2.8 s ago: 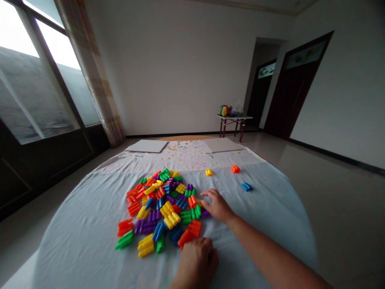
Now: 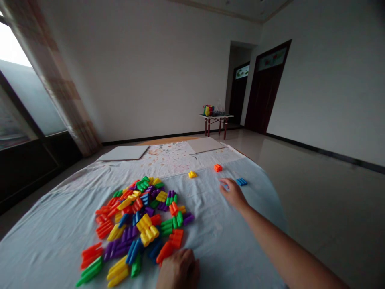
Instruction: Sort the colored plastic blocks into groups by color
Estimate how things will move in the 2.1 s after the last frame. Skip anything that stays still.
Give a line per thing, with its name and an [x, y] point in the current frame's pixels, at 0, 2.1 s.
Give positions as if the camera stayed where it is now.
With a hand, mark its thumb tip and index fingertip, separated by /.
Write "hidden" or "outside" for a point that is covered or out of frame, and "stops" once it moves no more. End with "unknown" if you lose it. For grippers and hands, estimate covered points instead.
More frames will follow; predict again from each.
purple plastic block: [188, 218] [202, 197]
right hand: [221, 186]/[218, 181] [205, 201]/[200, 190]

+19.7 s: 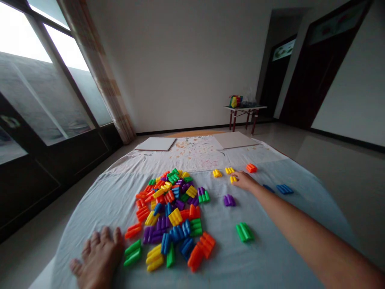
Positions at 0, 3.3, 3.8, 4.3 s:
green plastic block: [205, 197] [263, 221] stops
right hand: [234, 182]/[230, 175] [272, 231]/[255, 215] [244, 237]/[232, 219] [271, 233]/[255, 217]

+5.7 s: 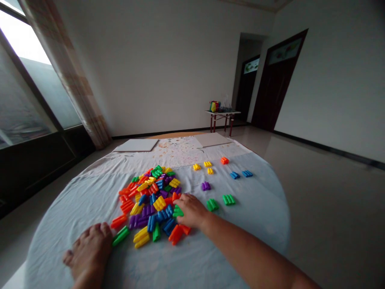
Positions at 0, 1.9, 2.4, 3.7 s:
purple plastic block: [188, 200] [188, 200] [189, 198] [207, 183]
right hand: [179, 217]/[175, 204] [221, 199]/[212, 185] [192, 199]/[190, 194] [209, 191]/[201, 181]

